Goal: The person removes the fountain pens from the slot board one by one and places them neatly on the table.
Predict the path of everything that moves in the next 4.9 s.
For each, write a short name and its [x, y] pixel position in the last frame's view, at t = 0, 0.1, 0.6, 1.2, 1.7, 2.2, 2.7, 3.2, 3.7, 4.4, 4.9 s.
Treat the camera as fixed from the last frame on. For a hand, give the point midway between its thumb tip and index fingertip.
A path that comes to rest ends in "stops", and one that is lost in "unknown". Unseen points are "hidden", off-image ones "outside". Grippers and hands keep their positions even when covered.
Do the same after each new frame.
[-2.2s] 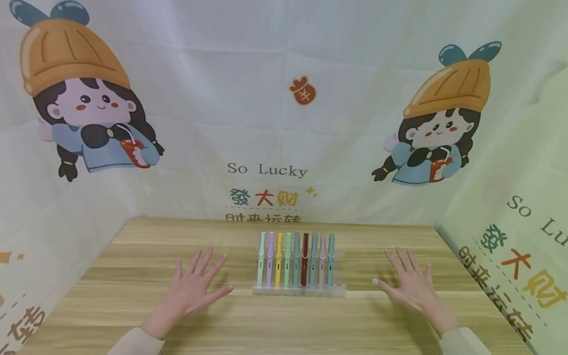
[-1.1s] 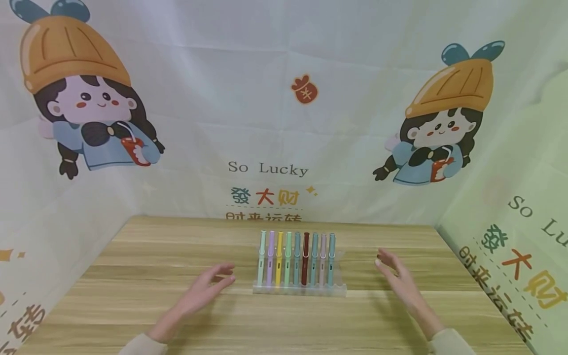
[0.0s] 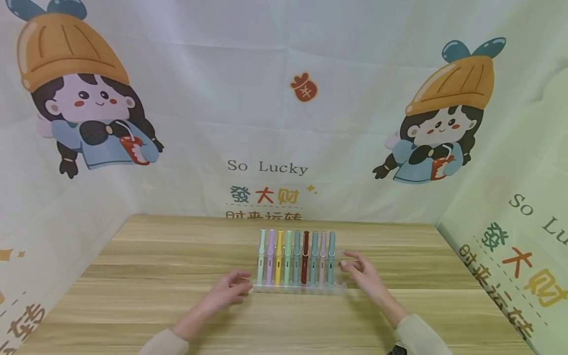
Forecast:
teal fountain pen: [332, 257] [332, 257] [332, 257] [332, 257] [331, 258] [331, 257] [332, 257] [339, 252] [355, 258] [362, 274] [363, 285]
right hand: [332, 253] [331, 252] [326, 251] [326, 252] [325, 251] [324, 251] [325, 250] [332, 242] [345, 247] [351, 261] [351, 270]

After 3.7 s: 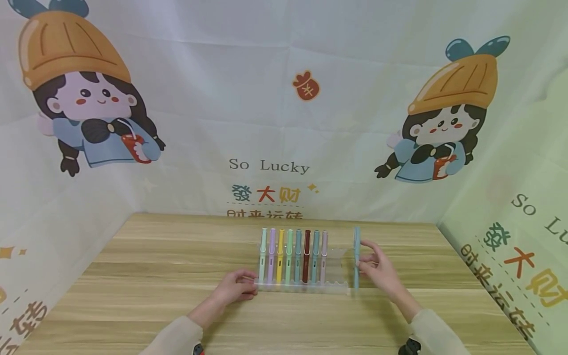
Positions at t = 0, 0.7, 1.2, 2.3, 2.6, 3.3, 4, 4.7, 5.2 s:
teal fountain pen: [357, 257] [363, 274] [365, 285] stops
right hand: [347, 246] [352, 260] [352, 269] [352, 261] [345, 255] [323, 252] [316, 249] [318, 247] [322, 242]

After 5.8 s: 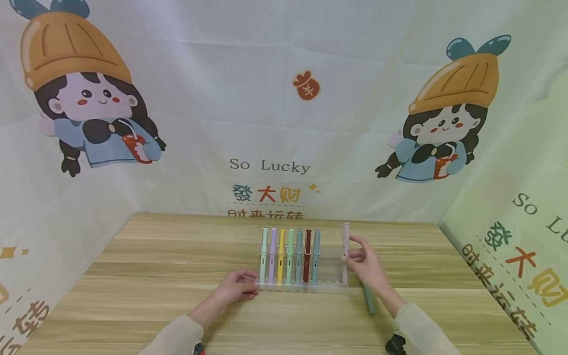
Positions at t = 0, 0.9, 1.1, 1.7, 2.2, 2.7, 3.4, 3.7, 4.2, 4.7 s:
pale pink fountain pen: [345, 253] [368, 262] [373, 264] [376, 276] [376, 284] [377, 286] [374, 287] stops
right hand: [336, 243] [356, 251] [360, 251] [362, 262] [361, 271] [361, 273] [361, 272] [360, 271] [357, 261] [341, 259]

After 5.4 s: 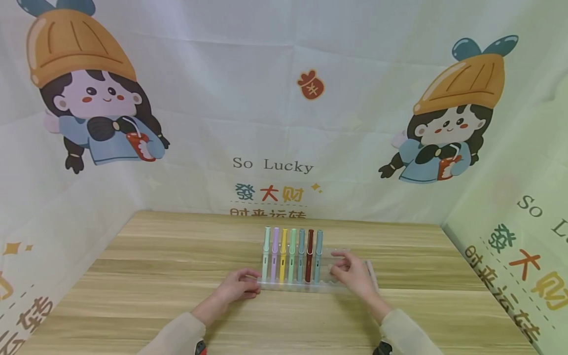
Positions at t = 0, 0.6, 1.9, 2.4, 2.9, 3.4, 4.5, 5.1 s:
light blue fountain pen: [319, 256] [318, 257] [323, 253] [335, 254] [350, 255] [367, 258] [385, 270] [388, 282]
right hand: [322, 255] [313, 249] [314, 242] [325, 243] [338, 244] [353, 246] [371, 257] [372, 269]

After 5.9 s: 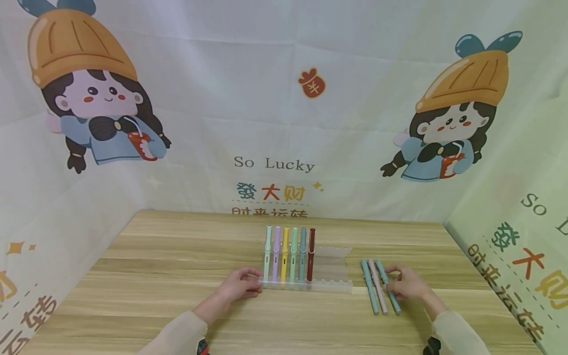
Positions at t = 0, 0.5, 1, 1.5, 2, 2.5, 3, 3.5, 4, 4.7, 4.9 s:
right hand: [371, 273] [372, 273] [371, 271] [367, 257] [348, 255] [335, 259] [319, 256] [311, 250] [306, 245] stops

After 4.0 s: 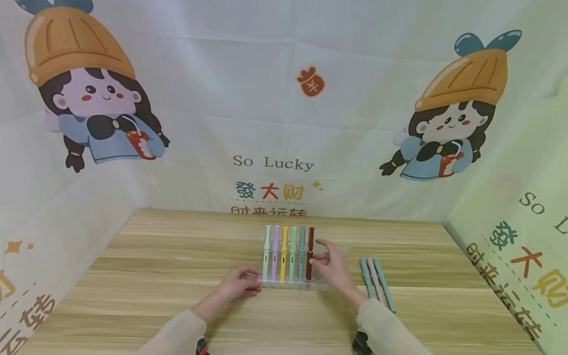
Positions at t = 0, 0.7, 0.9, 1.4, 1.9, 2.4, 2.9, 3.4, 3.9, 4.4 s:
dark red fountain pen: [310, 254] [310, 254] [310, 254] [315, 249] [325, 254] [335, 257] [351, 259] [370, 262] [386, 264] [392, 273]
right hand: [305, 244] [303, 245] [303, 244] [308, 238] [316, 242] [325, 245] [339, 247] [357, 249] [370, 251] [376, 259]

